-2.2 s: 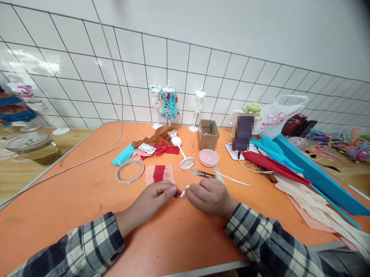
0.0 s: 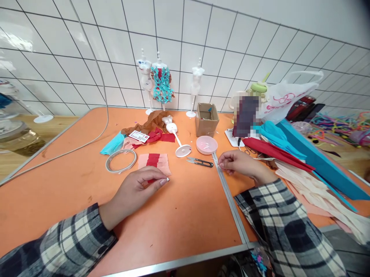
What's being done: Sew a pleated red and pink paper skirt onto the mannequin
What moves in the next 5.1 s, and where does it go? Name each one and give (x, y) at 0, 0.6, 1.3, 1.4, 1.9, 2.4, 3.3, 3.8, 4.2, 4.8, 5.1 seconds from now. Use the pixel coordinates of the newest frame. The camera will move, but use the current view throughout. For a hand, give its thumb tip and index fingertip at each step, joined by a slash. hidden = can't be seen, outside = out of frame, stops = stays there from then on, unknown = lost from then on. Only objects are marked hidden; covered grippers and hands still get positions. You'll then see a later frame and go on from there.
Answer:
small white piece of tape: (168, 179) (170, 178) (171, 175) (172, 176) (175, 178) (173, 178) (170, 178) (173, 175) (174, 173) stops
left hand: (167, 179)/(168, 181) (167, 181)/(171, 179) (171, 182)/(173, 176) (171, 184)/(173, 177) (173, 185)/(176, 179) (174, 185)/(179, 180) (173, 179)/(174, 179) (174, 183)/(177, 174) (176, 183)/(177, 175) (175, 182)/(178, 175) (178, 179)/(180, 176)
right hand: (219, 167)/(220, 167) (223, 172)/(220, 166) (177, 182)/(173, 179) (179, 180)/(175, 179) (180, 177)/(178, 179) (178, 178)/(177, 179) (176, 182)/(172, 177) (178, 179)/(173, 174) (179, 178)/(177, 179) stops

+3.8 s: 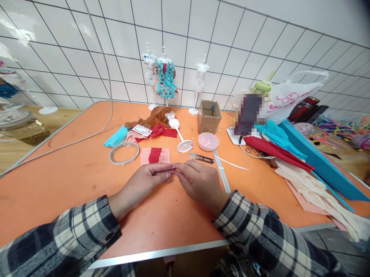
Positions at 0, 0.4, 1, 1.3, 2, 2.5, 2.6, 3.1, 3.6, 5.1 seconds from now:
left hand: (175, 176)/(178, 168) (178, 176)/(179, 168) (177, 175)/(179, 169) (180, 172)/(181, 170) (181, 181)/(184, 180) (179, 182)/(183, 183) (179, 183)/(183, 183) (174, 172)/(177, 166) (176, 173)/(179, 170) (176, 171)/(179, 172)
right hand: (179, 172)/(174, 167) (180, 171)/(178, 172) (181, 171)/(178, 172) (181, 171)/(179, 172) (196, 149)/(198, 148) (217, 111)/(214, 106) (217, 111)/(215, 107) (185, 151)/(178, 150) (177, 166)/(176, 167) (176, 167)/(174, 169)

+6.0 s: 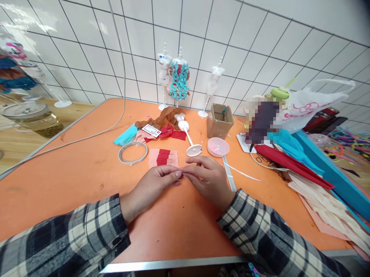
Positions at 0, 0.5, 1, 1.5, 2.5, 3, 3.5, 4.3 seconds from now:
pleated red and pink paper skirt: (163, 158) (163, 158) (166, 155) (167, 158) (169, 159) (170, 159) (169, 159) (173, 162)
left hand: (184, 174)/(185, 174) (185, 175)/(187, 175) (175, 173)/(174, 170) (176, 177)/(175, 178) (177, 178)/(177, 181) (178, 179)/(179, 181) (177, 178)/(177, 181) (174, 179)/(175, 181)
right hand: (186, 171)/(181, 170) (186, 172)/(182, 173) (186, 170)/(182, 170) (184, 173)/(179, 174) (183, 177)/(179, 180) (183, 181)/(180, 183) (186, 180)/(182, 181) (190, 180)/(187, 183)

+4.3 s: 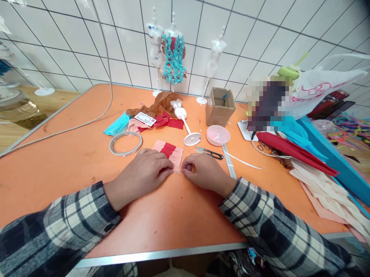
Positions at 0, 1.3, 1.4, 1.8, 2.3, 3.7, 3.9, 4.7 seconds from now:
pleated red and pink paper skirt: (168, 152) (168, 156) (168, 156) (166, 159) (161, 166) (144, 146) (148, 150) (179, 171)
small white mannequin on a stand: (182, 115) (182, 115) (182, 115) (182, 115) (182, 115) (188, 115) (181, 128) (182, 110)
left hand: (171, 170)/(172, 172) (164, 168)/(162, 169) (162, 169)/(160, 169) (157, 167)/(151, 163) (159, 148)/(158, 141) (131, 140)/(136, 132) unknown
right hand: (188, 170)/(184, 173) (188, 171)/(188, 173) (187, 170)/(187, 172) (184, 171)/(188, 173) (181, 170)/(183, 170) (184, 143)/(182, 146) (179, 147)/(178, 150) (190, 149)/(184, 152)

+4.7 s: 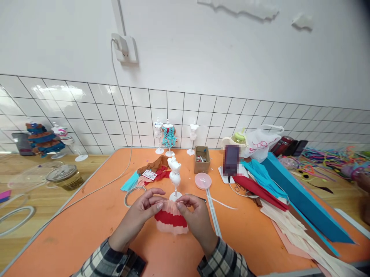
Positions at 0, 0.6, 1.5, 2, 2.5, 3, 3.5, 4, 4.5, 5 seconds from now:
pleated red and pink paper skirt: (171, 218) (169, 204) (172, 195) (172, 192) (174, 192) (172, 196) (169, 197) (167, 201) stops
small white mannequin on a stand: (175, 178) (175, 178) (175, 178) (175, 178) (175, 178) (174, 182) (174, 183) stops
left hand: (164, 202)/(164, 196) (160, 179)/(162, 175) (170, 183)/(173, 170) (173, 177)/(176, 170) (172, 178)/(176, 173) (170, 184)/(177, 178) (169, 185)/(176, 177) (166, 187)/(175, 179) (165, 185)/(174, 178) (166, 189)/(174, 181)
right hand: (178, 202)/(175, 203) (177, 195)/(175, 195) (180, 187)/(178, 187) (181, 183)/(180, 182) (184, 186)/(185, 183) (178, 189)/(182, 186) (176, 188)/(179, 187) (174, 191)/(177, 189) stops

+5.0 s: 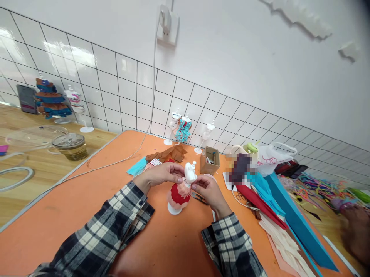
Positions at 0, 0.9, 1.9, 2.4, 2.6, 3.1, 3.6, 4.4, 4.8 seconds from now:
pleated red and pink paper skirt: (180, 194) (179, 191) (199, 187) (236, 210) (268, 236) (238, 201) (209, 180) (212, 222) (195, 220)
small white mannequin on a stand: (188, 180) (187, 181) (215, 186) (261, 203) (295, 224) (260, 192) (216, 163) (182, 160) (187, 164)
left hand: (184, 184)/(190, 177) (186, 177)/(189, 161) (195, 175)/(195, 183) (198, 182)/(192, 189) (201, 194)/(197, 200) (207, 208)/(212, 199) (202, 193)/(198, 199) (187, 170)/(187, 171) (186, 176)/(178, 171)
right hand: (190, 186)/(192, 185) (186, 188)/(185, 180) (215, 193)/(214, 180) (259, 207)/(249, 194) (286, 212)/(267, 209) (260, 200)/(247, 186) (226, 182)/(224, 181) (211, 205)/(207, 201) (200, 205)/(201, 203)

